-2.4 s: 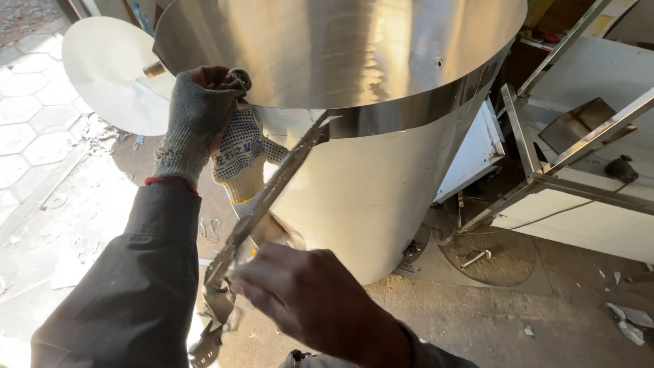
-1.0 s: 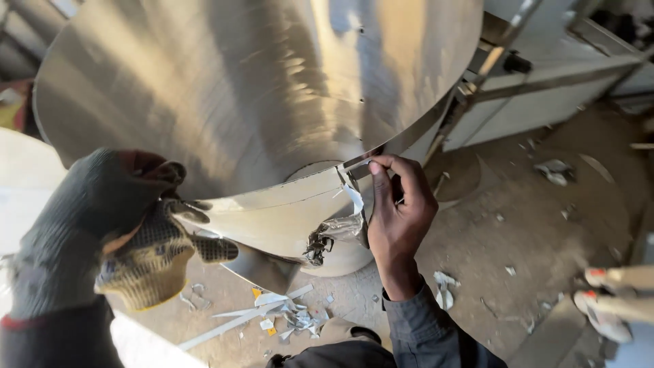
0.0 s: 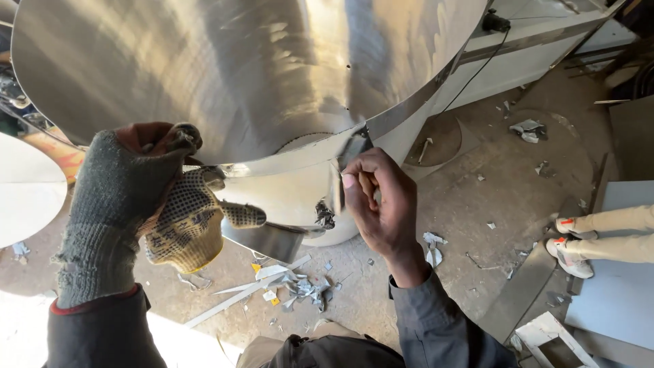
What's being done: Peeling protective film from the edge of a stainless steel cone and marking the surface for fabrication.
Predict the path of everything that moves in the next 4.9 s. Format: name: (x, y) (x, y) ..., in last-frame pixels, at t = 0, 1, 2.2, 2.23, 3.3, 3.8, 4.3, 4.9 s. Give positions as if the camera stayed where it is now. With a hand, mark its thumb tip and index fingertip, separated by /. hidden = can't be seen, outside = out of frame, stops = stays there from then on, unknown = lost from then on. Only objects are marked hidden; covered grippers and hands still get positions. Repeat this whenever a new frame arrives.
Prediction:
white glove with blue dots: (191, 217) (196, 214) outside outside outside outside (2, 228) outside
long crumpled strip of protective film: (332, 194) (263, 217) outside outside hidden hidden hidden hidden
left hand: (192, 137)/(194, 144) (178, 137)/(186, 129) outside outside outside outside outside outside
right hand: (357, 171)/(352, 177) (252, 266)/(255, 268) outside outside (133, 199)/(132, 201) (93, 218)/(107, 226) (122, 196)/(127, 204) (116, 199)/(127, 199)

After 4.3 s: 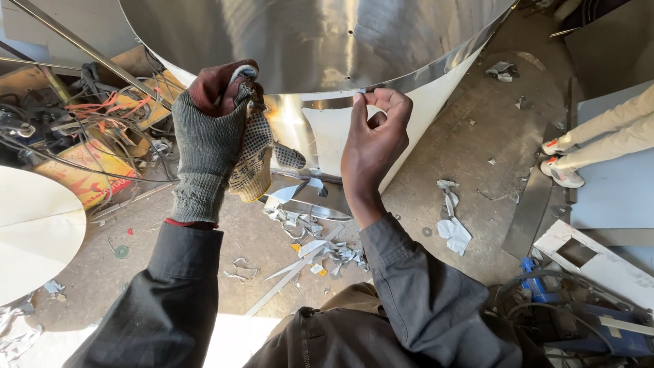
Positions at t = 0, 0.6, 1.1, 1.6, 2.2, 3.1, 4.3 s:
small scrap of protective film: (329, 96) (329, 96) (329, 96) (329, 96) (323, 97) (318, 101) (313, 103)
right hand: (362, 96)/(374, 98) (358, 99)/(361, 100) (358, 100)/(355, 105) (328, 122)/(328, 125) (338, 103)/(339, 105) (321, 121)/(321, 124) (317, 125)/(312, 109)

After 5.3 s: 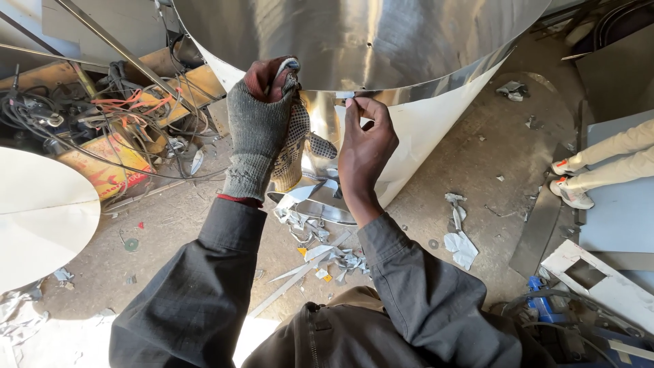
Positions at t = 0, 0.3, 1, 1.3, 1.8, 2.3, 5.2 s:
white glove with blue dots: (294, 141) (292, 140) (279, 138) (216, 139) (84, 93) outside outside
small scrap of protective film: (345, 96) (343, 96) (310, 130) (246, 126) (134, 78) hidden hidden
left hand: (285, 71)/(287, 62) (285, 71)/(289, 62) (258, 65)/(259, 59) (172, 53)/(172, 46) outside outside outside
right hand: (351, 103)/(353, 103) (343, 106)/(347, 105) (315, 135)/(317, 136) (256, 130)/(263, 129) (145, 79)/(153, 89) outside outside

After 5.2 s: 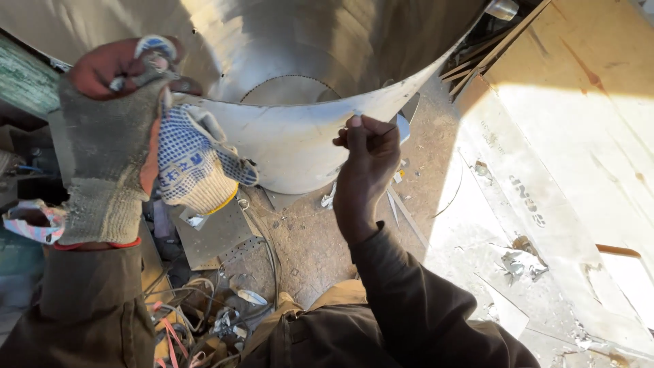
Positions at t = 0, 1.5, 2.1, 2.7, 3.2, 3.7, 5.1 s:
white glove with blue dots: (194, 158) (215, 160) (213, 167) (198, 171) (189, 175) (206, 167) (261, 150)
narrow strip of protective film: hidden (502, 44) (517, 42) (526, 43) (474, 76) (416, 122) (416, 122)
left hand: (125, 99)/(134, 74) (175, 127)/(153, 107) (165, 102)/(156, 89) unknown
right hand: (357, 119)/(358, 123) (485, 38)/(499, 28) (506, 30)/(512, 30) (502, 32)/(517, 37) (474, 100)/(486, 88) (392, 200)/(398, 199) (454, 96)/(453, 86)

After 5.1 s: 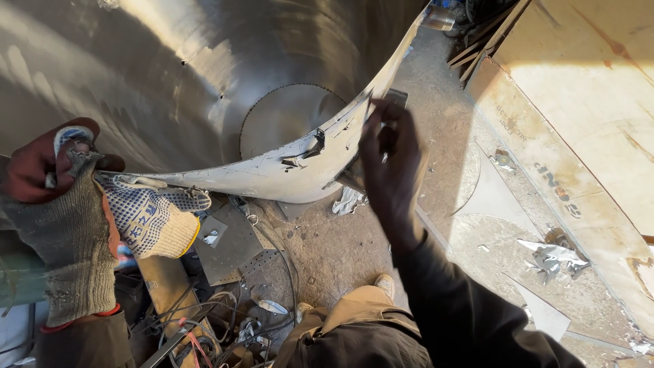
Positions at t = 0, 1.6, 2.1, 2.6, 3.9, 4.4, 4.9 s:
white glove with blue dots: (151, 217) (188, 193) hidden hidden (131, 212) (120, 215) (109, 221)
left hand: (88, 173)/(71, 180) (115, 71)/(116, 81) unknown
right hand: (369, 125)/(367, 114) (253, 171)/(253, 174) (280, 135)/(287, 134) (291, 140)/(289, 145) (259, 157)/(266, 174) (238, 166)/(245, 185) (221, 172)/(226, 187)

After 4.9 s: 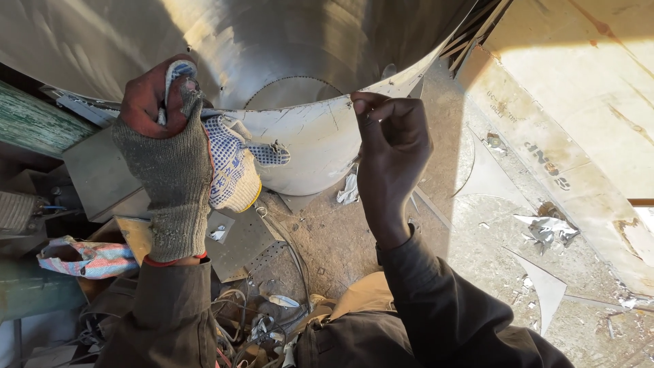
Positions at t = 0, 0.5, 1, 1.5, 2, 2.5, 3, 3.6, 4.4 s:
short piece of protective film: hidden hidden hidden (378, 91) (379, 92) (379, 89) (359, 110) (327, 129) (280, 164)
left hand: (173, 73)/(202, 78) (172, 71)/(204, 85) (168, 74)/(192, 105) (174, 73)/(192, 112) (168, 78)/(190, 112) (167, 79)/(190, 78) (165, 86)/(180, 111) (164, 80)/(195, 80) (162, 81)/(179, 70)
right hand: (365, 102)/(379, 113) (354, 107)/(368, 117) (350, 109)/(363, 120) (387, 104)/(393, 101) (382, 104)/(399, 106) (386, 95)/(384, 103) (365, 119)/(365, 125) (332, 149)/(338, 151) (302, 153)/(289, 155)

